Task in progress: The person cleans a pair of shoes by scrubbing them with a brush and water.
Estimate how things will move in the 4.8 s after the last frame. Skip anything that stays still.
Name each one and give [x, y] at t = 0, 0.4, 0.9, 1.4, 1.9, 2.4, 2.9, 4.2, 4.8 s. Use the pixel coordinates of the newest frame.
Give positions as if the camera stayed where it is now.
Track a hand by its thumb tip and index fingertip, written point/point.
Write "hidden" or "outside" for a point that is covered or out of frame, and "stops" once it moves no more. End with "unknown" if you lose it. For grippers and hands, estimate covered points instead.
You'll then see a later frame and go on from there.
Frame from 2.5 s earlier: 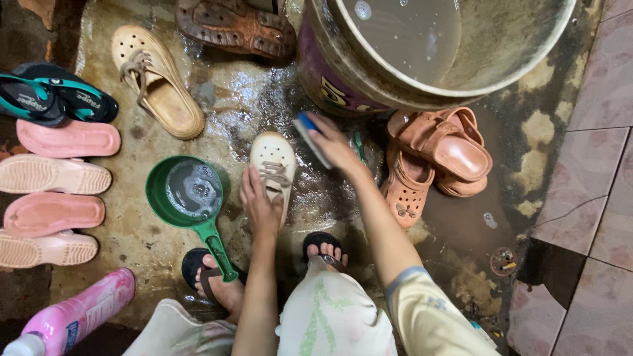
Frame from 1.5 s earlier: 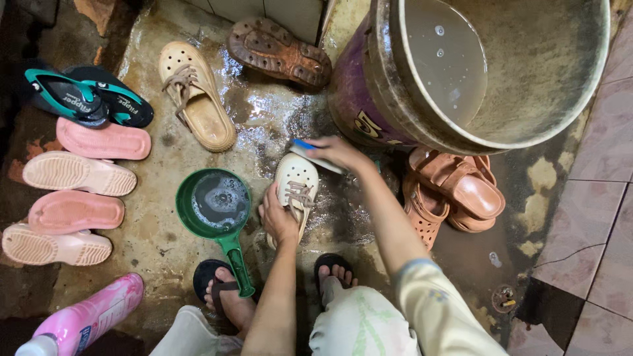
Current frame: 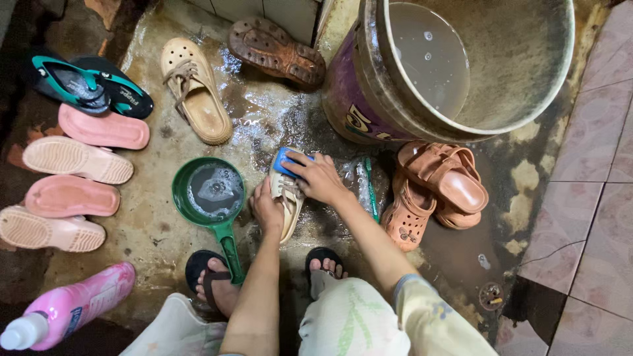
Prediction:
cream clog with brown laces: [286, 196] [290, 193] [303, 219] [310, 213] [310, 213] [311, 215] [301, 216] [307, 207] [307, 207]
blue scrub brush: [292, 162] [348, 191] [329, 176] [346, 180] [347, 180] [336, 165] [338, 211] [308, 152] [322, 143]
left hand: [276, 201]/[266, 176] [281, 204]/[268, 178] [314, 227]/[319, 213] [302, 225]/[305, 196] [296, 225]/[299, 196] [300, 201]/[300, 183] [291, 216]/[296, 210] [297, 204]/[293, 188] [296, 201]/[300, 191]
right hand: [302, 185]/[285, 166] [346, 202]/[346, 180] [324, 188]/[324, 166] [343, 186]/[349, 170] [340, 175]/[341, 158] [335, 183]/[327, 156] [329, 224]/[337, 203] [306, 169]/[303, 150] [322, 162]/[327, 137]

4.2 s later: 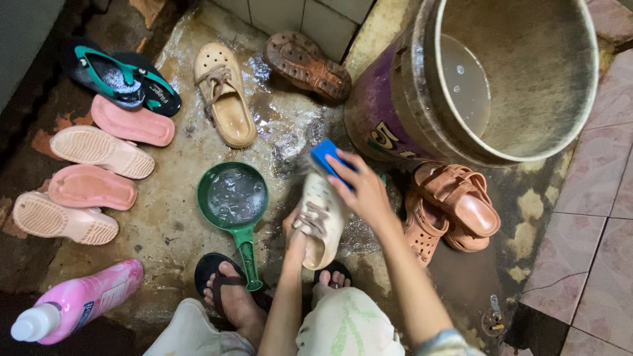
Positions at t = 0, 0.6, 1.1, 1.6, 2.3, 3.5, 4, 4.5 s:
cream clog with brown laces: [319, 218] [319, 217] [314, 198] [309, 203] [322, 215] [347, 209] [310, 213] [302, 217]
blue scrub brush: [332, 163] [347, 156] [352, 231] [341, 159] [347, 150] [388, 163] [345, 167] [338, 189]
left hand: [311, 214]/[306, 198] [308, 210]/[312, 201] [306, 198]/[305, 190] [293, 195]/[307, 193] [309, 203]/[324, 204] [335, 208]/[332, 177] [308, 225]/[307, 188] [300, 221]/[298, 198]
right hand: [330, 179]/[327, 160] [346, 174]/[352, 150] [343, 249]/[351, 228] [337, 177]/[341, 154] [348, 164]/[349, 141] [391, 180]/[379, 159] [341, 191]/[338, 167] [328, 207]/[331, 185]

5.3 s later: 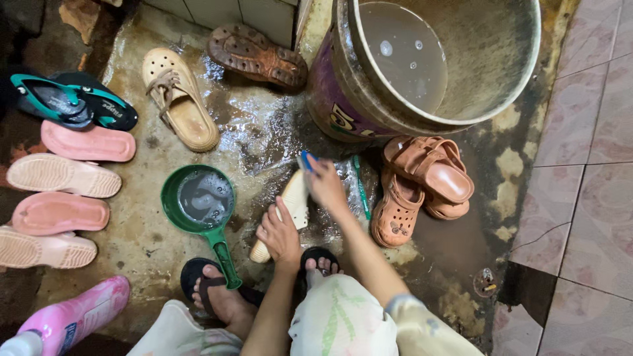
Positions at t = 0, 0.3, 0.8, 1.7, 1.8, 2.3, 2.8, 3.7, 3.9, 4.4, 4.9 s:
cream clog with brown laces: [286, 211] [288, 212] [287, 211] [285, 215] [284, 215] [282, 211] [294, 203] [308, 219] [303, 221] [286, 192] [294, 194]
blue scrub brush: [308, 165] [315, 159] [305, 156] [306, 170] [302, 193] [321, 178] [304, 153] [322, 174] [326, 184] [331, 218] [317, 144]
left hand: [282, 219]/[276, 200] [283, 220]/[277, 200] [283, 218]/[278, 199] [284, 218]/[277, 200] [285, 219]/[278, 199] [275, 216]/[270, 195] [265, 200]/[279, 188] [290, 207]/[298, 200] [285, 199]/[299, 194] [278, 188]/[279, 178] [281, 185]/[292, 182]
right hand: [309, 175]/[311, 160] [317, 168]/[318, 153] [303, 162]/[300, 145] [306, 183]/[310, 163] [304, 213]/[296, 190] [320, 179]/[319, 162] [306, 177]/[293, 152] [327, 187]/[324, 161] [324, 209]/[314, 185] [328, 235]/[333, 212] [320, 165]/[324, 138]

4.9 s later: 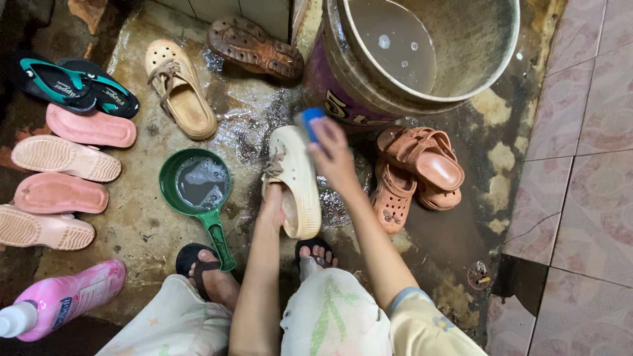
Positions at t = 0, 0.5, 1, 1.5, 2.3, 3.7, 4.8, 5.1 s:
cream clog with brown laces: [293, 181] [297, 181] [281, 168] [301, 177] [291, 174] [288, 176] [280, 184] [277, 179]
blue scrub brush: [314, 127] [330, 185] [317, 188] [322, 131] [319, 200] [324, 217] [294, 157] [282, 195]
left hand: [280, 171]/[291, 170] [285, 170]/[298, 170] [267, 157]/[282, 157] [290, 168]/[304, 167] [291, 186]/[288, 176] [284, 188]/[285, 181] [275, 196]/[282, 192] [265, 206]/[275, 201]
right hand: [317, 147]/[321, 122] [319, 199]/[328, 175] [310, 210]/[314, 183] [318, 147]/[323, 122] [313, 219]/[313, 194] [317, 232]/[319, 212] [290, 175]/[289, 152] [283, 216]/[273, 193]

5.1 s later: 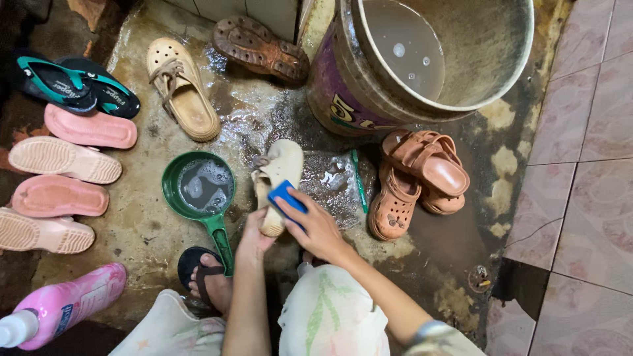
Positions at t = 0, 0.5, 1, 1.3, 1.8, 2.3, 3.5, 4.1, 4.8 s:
cream clog with brown laces: [278, 182] [284, 187] [282, 180] [300, 194] [316, 188] [307, 191] [294, 189] [302, 187] [299, 189]
blue scrub brush: [287, 202] [308, 153] [326, 205] [319, 169] [338, 213] [332, 173] [320, 197] [329, 203] [310, 156]
left hand: [265, 209]/[276, 204] [260, 188]/[274, 184] [300, 193]/[252, 157] [326, 204]/[304, 171] [331, 207]/[312, 169] [321, 210]/[298, 163] [302, 204]/[277, 147] [296, 177]/[294, 161] [299, 185]/[293, 166]
right hand: [287, 224]/[277, 200] [305, 165]/[304, 141] [327, 217]/[337, 184] [314, 198]/[306, 172] [326, 233]/[329, 208] [324, 196]/[326, 167] [314, 216]/[320, 192] [325, 222]/[331, 194] [308, 176]/[308, 150]

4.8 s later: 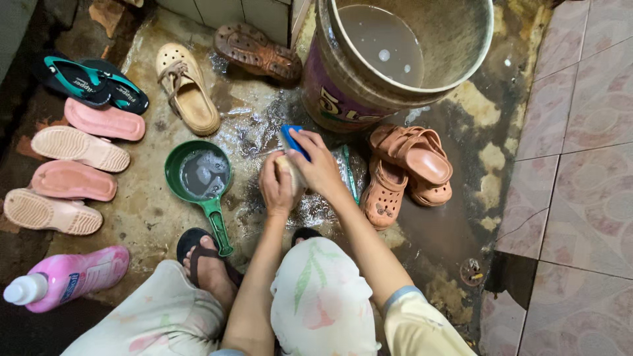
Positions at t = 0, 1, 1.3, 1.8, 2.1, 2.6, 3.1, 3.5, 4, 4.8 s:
cream clog with brown laces: [287, 173] [276, 174] [277, 171] [278, 195] [285, 200] [285, 207] [279, 211] [281, 202] [271, 185] [276, 186]
blue scrub brush: [295, 141] [311, 210] [292, 187] [291, 186] [279, 164] [295, 179] [294, 182] [295, 168] [197, 164] [290, 156]
left hand: [286, 168]/[281, 153] [254, 142]/[257, 135] [263, 141]/[265, 135] [275, 188]/[271, 173] [284, 200]/[273, 184] [295, 205]/[281, 192] [281, 217]/[266, 201] [290, 209]/[275, 193] [267, 216]/[249, 201] [267, 207]/[250, 194]
right hand: [293, 159]/[293, 137] [304, 224]/[306, 205] [283, 206]/[288, 188] [303, 202]/[301, 178] [280, 170]/[279, 156] [288, 192]/[290, 175] [291, 179]/[292, 169] [292, 169]/[294, 148] [203, 182]/[195, 171] [286, 166]/[286, 148]

